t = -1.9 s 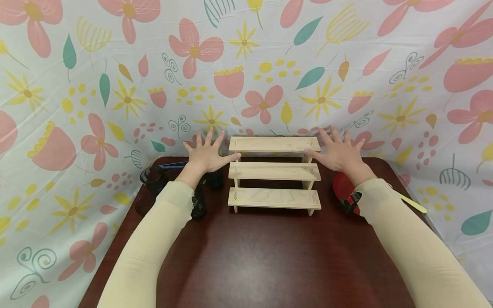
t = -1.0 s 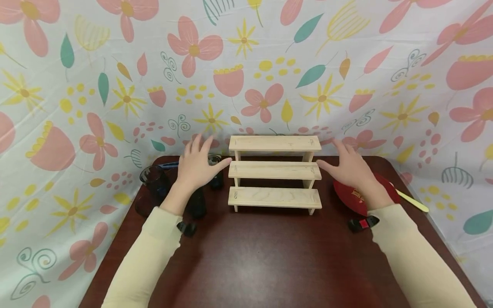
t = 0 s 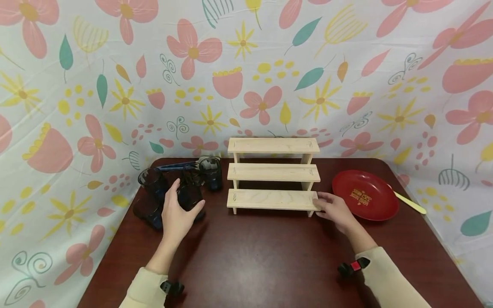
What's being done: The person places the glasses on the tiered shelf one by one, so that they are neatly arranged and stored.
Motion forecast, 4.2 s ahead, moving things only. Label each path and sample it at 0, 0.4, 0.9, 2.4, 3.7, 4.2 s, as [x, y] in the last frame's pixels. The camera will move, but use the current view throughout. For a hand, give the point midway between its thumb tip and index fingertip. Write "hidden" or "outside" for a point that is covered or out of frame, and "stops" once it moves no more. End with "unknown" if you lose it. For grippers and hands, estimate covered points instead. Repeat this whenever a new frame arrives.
tall smoky blue glass: [190, 199] [190, 199] [189, 198] [265, 139] [301, 127] [301, 129]
left hand: [199, 190] [196, 196] [199, 200] [275, 135] [301, 123] [245, 149]

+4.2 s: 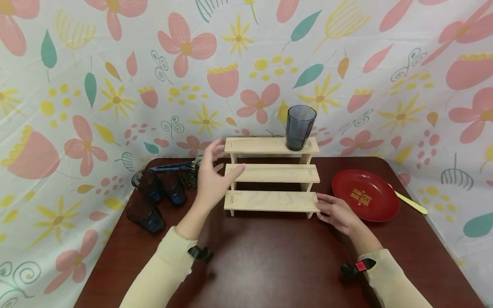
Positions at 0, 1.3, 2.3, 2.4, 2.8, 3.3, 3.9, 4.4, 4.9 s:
tall smoky blue glass: [145, 215] [143, 213] [142, 214] [141, 212] [150, 197] [189, 159] [241, 131] [249, 128] [249, 128]
left hand: [242, 150] [152, 213] [151, 215] [151, 212] [161, 195] [197, 157] [250, 127] [258, 124] [255, 124]

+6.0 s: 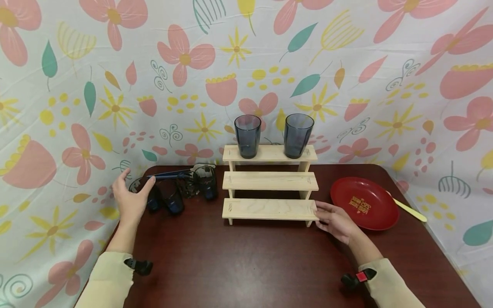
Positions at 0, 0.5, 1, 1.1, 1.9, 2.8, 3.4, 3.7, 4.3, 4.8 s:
smoky glass with blue base: [146, 194] [145, 194] [143, 195] [143, 195] [132, 182] [183, 168] [256, 168] [277, 167] [299, 167] [299, 167]
left hand: [149, 173] [149, 189] [151, 191] [151, 191] [139, 178] [190, 161] [265, 162] [286, 160] [308, 161] [308, 162]

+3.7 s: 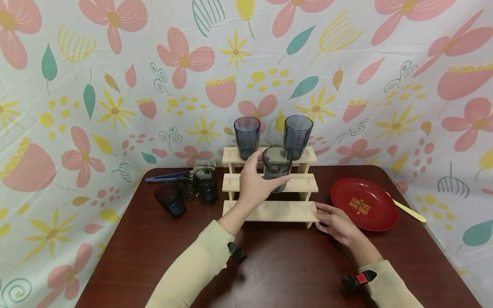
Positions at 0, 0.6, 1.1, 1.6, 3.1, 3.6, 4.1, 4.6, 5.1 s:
smoky glass with blue base: [277, 169] [298, 169] stops
smoky glass with blue base: [170, 199] [170, 199] [170, 199] [170, 199] [170, 199] [169, 200] [169, 199] [166, 195] [165, 185]
left hand: [286, 162] [308, 162] [308, 163] [299, 167] [171, 189] [176, 195] [176, 195] [172, 191] [172, 181]

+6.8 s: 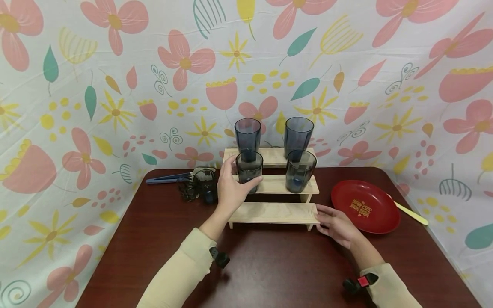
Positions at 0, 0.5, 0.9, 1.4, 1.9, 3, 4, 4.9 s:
short smoky glass with blue base: [206, 186] [206, 186] [206, 186] [206, 186] [205, 186] [204, 188] [241, 206] [298, 204]
left hand: [257, 166] [250, 168] [228, 171] [213, 174] [212, 177] [212, 181] [251, 199] [309, 198]

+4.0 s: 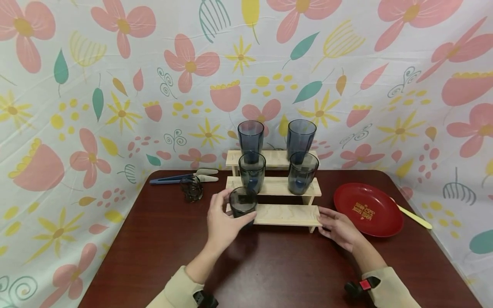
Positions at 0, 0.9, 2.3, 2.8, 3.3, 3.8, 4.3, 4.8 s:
short smoky glass with blue base: [243, 206] [300, 206] stops
left hand: [254, 200] [311, 199] [241, 207] [199, 188] stops

